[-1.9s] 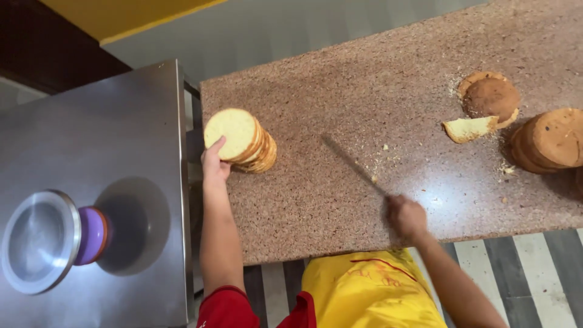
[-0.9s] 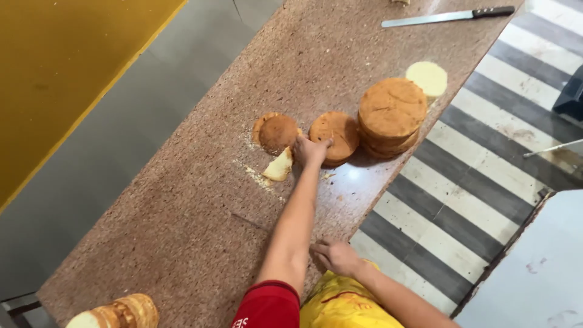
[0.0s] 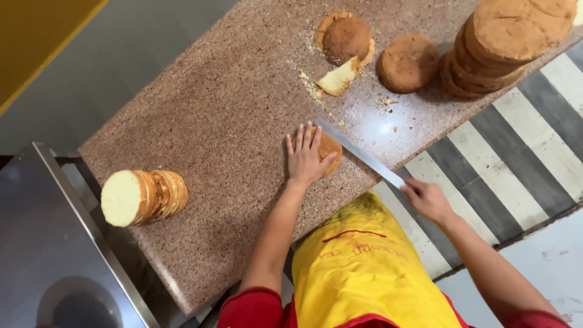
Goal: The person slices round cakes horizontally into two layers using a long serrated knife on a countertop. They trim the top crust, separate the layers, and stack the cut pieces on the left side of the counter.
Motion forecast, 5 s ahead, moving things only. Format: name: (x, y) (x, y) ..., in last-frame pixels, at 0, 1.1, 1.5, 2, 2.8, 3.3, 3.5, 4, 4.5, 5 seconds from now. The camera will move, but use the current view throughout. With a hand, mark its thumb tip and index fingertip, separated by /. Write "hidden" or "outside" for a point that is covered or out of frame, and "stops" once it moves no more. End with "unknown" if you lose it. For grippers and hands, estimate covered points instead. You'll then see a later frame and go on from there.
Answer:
long serrated knife: (372, 163) (306, 160) (300, 174) (337, 185) (358, 197) (346, 181) (338, 188) (338, 199) (361, 182) (330, 161)
cracked golden crust slice: hidden hidden (316, 149) (322, 110) (328, 71) stops
pale round cake layer: hidden hidden hidden hidden hidden hidden (319, 154) (296, 149) (257, 128) (257, 128)
left hand: (334, 156)/(317, 127) (339, 155)/(312, 126) (338, 158)/(324, 130) (316, 122)/(299, 107) (323, 145)/(312, 133) (328, 154)/(323, 136) (326, 153)/(321, 133) (290, 146)/(281, 134) (333, 150)/(324, 134) (327, 139)/(308, 128)
right hand: (404, 190)/(404, 184) (337, 185)/(340, 185) (335, 194)/(334, 192) (351, 202)/(351, 195) (368, 203)/(366, 201) (361, 195)/(360, 192) (359, 202)/(358, 197) (354, 205)/(351, 201) (379, 204)/(379, 200) (353, 177)/(351, 175)

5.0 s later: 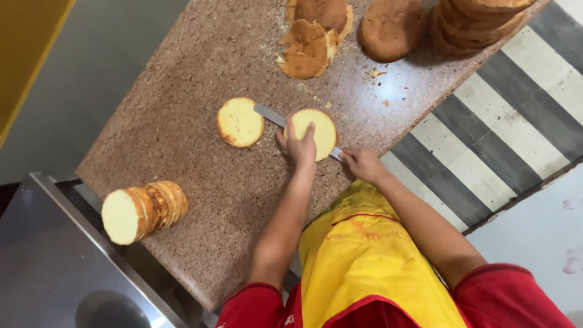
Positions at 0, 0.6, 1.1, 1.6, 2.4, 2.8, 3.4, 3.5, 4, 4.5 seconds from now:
long serrated knife: (319, 144) (360, 171) (345, 168) (388, 142) (380, 152) (344, 159) (318, 56) (317, 77) (354, 76) (347, 105)
round golden sponge cake: (311, 135) (311, 135) (311, 135) (311, 135) (318, 132) (275, 160) (213, 231) (212, 228) (196, 235) (196, 235)
round brown sponge cake: (393, 28) (393, 28) (393, 28) (393, 28) (393, 28) (393, 28) (393, 28) (393, 28) (393, 28) (357, 60)
domed brown crust trimmings: (321, 13) (321, 13) (321, 13) (321, 13) (321, 13) (321, 13) (313, 3) (308, 0) stops
cracked golden crust slice: (304, 50) (304, 50) (304, 50) (304, 50) (304, 50) (304, 50) (306, 38) (296, 43) stops
pale round cake layer: (240, 122) (240, 122) (240, 113) (304, 122) (323, 129) (282, 157) (212, 232) (210, 229) (193, 237) (193, 237)
left hand: (311, 123)/(289, 114) (315, 128)/(304, 113) (238, 117)/(199, 116) (317, 137)/(318, 130) (314, 128)/(304, 122) (270, 164)/(258, 157) (206, 239)/(200, 234) (207, 234)/(200, 238) (371, 48)/(345, 36) (346, 71)/(318, 61)
right hand: (345, 156)/(343, 155) (378, 180)/(377, 176) (374, 179)/(376, 174) (405, 165)/(408, 167) (406, 177)/(397, 171) (367, 176)/(357, 167) (347, 78)/(346, 77) (346, 96)/(353, 96) (367, 83)/(359, 73) (374, 116)/(371, 112)

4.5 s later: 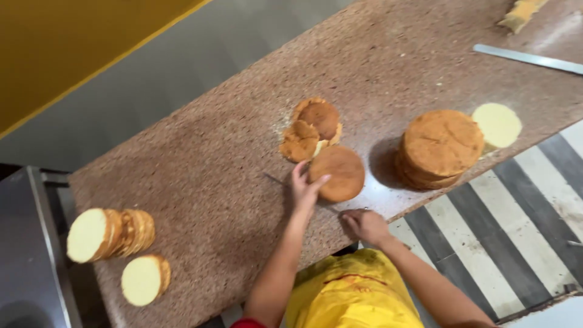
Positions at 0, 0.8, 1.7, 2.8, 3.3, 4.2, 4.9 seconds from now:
long serrated knife: (323, 202) (338, 235) (294, 242) (311, 214) (302, 214) (291, 250) (314, 216)
round brown sponge cake: (336, 173) (273, 215) stops
pale cake layer with browned rim: hidden hidden hidden hidden hidden (285, 206) (231, 168)
left hand: (327, 177)/(307, 161) (298, 214)/(273, 189) (302, 218)/(272, 191) (292, 202)/(284, 189) (289, 206)/(285, 192) (270, 201)/(267, 187) (295, 195)/(282, 185)
right hand: (344, 219)/(343, 214) (358, 257)/(357, 253) (314, 255)/(312, 252) (331, 234)/(334, 236) (321, 228)/(321, 235) (306, 256)/(304, 250) (332, 232)/(334, 230)

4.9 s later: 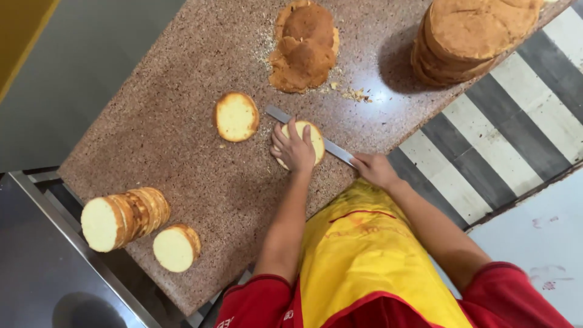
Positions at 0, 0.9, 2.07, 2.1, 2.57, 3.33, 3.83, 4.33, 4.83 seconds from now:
long serrated knife: (332, 149) (343, 172) (381, 165) (381, 165) (386, 163) (248, 122) (280, 140) (363, 57) (357, 88)
round brown sponge cake: (301, 146) (301, 146) (301, 146) (301, 146) (304, 149) (143, 269) (157, 257) stops
round golden sponge cake: (483, 20) (483, 20) (483, 20) (483, 20) (483, 20) (483, 20) (483, 20) (483, 20) (455, 24)
domed brown crust trimmings: (308, 24) (308, 24) (308, 24) (308, 24) (308, 24) (308, 24) (308, 24) (335, 0) outside
cracked golden crust slice: (291, 73) (291, 73) (291, 73) (291, 73) (291, 73) (291, 73) (291, 73) (343, 26) outside
brown crust slice: (307, 60) (307, 60) (307, 60) (307, 60) (307, 60) (307, 60) (307, 60) (354, 28) outside
pale cake layer with browned rim: (237, 117) (237, 117) (304, 136) (304, 135) (315, 143) (144, 270) (154, 259) stops
left hand: (308, 130)/(293, 122) (313, 134)/(301, 119) (329, 155)/(321, 144) (331, 154)/(321, 145) (310, 139)/(294, 129) (170, 262)/(166, 256) (180, 259)/(193, 258) unknown
right hand: (352, 161)/(353, 159) (362, 180)/(361, 178) (398, 192)/(395, 185) (397, 192)/(393, 186) (402, 178)/(399, 180) (266, 140)/(268, 136) (307, 160)/(309, 154) (376, 68)/(376, 71) (363, 92)/(363, 82)

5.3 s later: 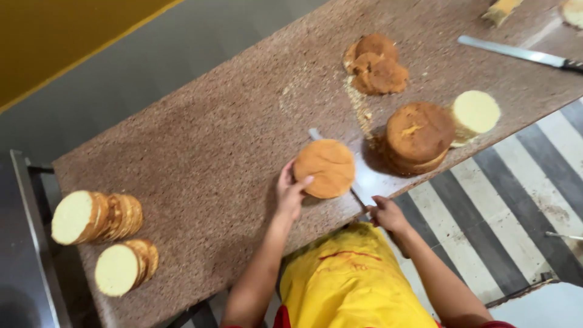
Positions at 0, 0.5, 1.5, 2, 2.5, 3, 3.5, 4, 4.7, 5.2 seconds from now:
long serrated knife: (358, 200) (352, 205) (319, 218) (283, 228) (349, 208) (332, 218) (346, 229) (322, 231) (354, 236) (320, 213)
round golden sponge cake: (324, 169) (307, 188) stops
left hand: (316, 177)/(300, 157) (313, 193)/(297, 166) (318, 192)/(301, 165) (315, 194)/(311, 173) (313, 177)/(313, 157) (309, 184)/(300, 172) (308, 190)/(308, 176) (312, 188)/(304, 169) (319, 194)/(313, 176) (309, 177)/(292, 167)
right hand: (368, 206)/(366, 200) (373, 226)/(375, 219) (340, 237)/(338, 228) (310, 238)/(307, 232) (366, 231)/(367, 225) (346, 235)/(345, 228) (360, 240)/(358, 235) (344, 249)/(340, 242) (369, 251)/(368, 247) (339, 228)/(338, 225)

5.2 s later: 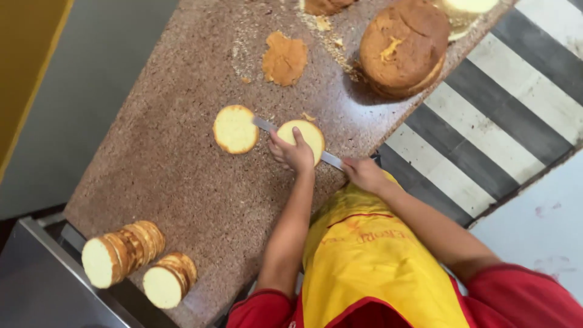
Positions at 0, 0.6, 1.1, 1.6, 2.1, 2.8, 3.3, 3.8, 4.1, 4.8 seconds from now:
long serrated knife: (323, 157) (352, 165) (353, 163) (389, 143) (381, 149) (312, 168) (275, 103) (313, 98) (328, 84) (355, 118)
round golden sponge cake: (300, 144) (300, 144) (300, 144) (300, 144) (304, 133) (212, 236) (180, 292) (172, 292) (167, 293) (152, 293)
round brown cake with torn top: (404, 44) (404, 44) (404, 44) (404, 44) (404, 44) (404, 44) (404, 44) (404, 44) (404, 44) (297, 138)
pale round cake layer: (236, 129) (236, 129) (225, 118) (303, 129) (308, 128) (222, 224) (181, 292) (173, 293) (166, 294) (148, 296)
left hand: (297, 127)/(276, 124) (312, 130)/(300, 117) (233, 124)/(196, 126) (327, 144)/(325, 131) (303, 124)/(277, 120) (222, 232)/(214, 224) (177, 299)/(176, 293) (210, 244)/(207, 236) (351, 72)/(324, 54) (290, 143)/(272, 132)
right hand: (348, 164)/(346, 161) (373, 171)/(368, 164) (385, 176)/(385, 168) (411, 172)/(412, 161) (414, 171)/(402, 166) (351, 171)/(337, 167) (308, 117)/(304, 116) (346, 104)/(347, 104) (346, 102)/(344, 98) (378, 140)/(378, 129)

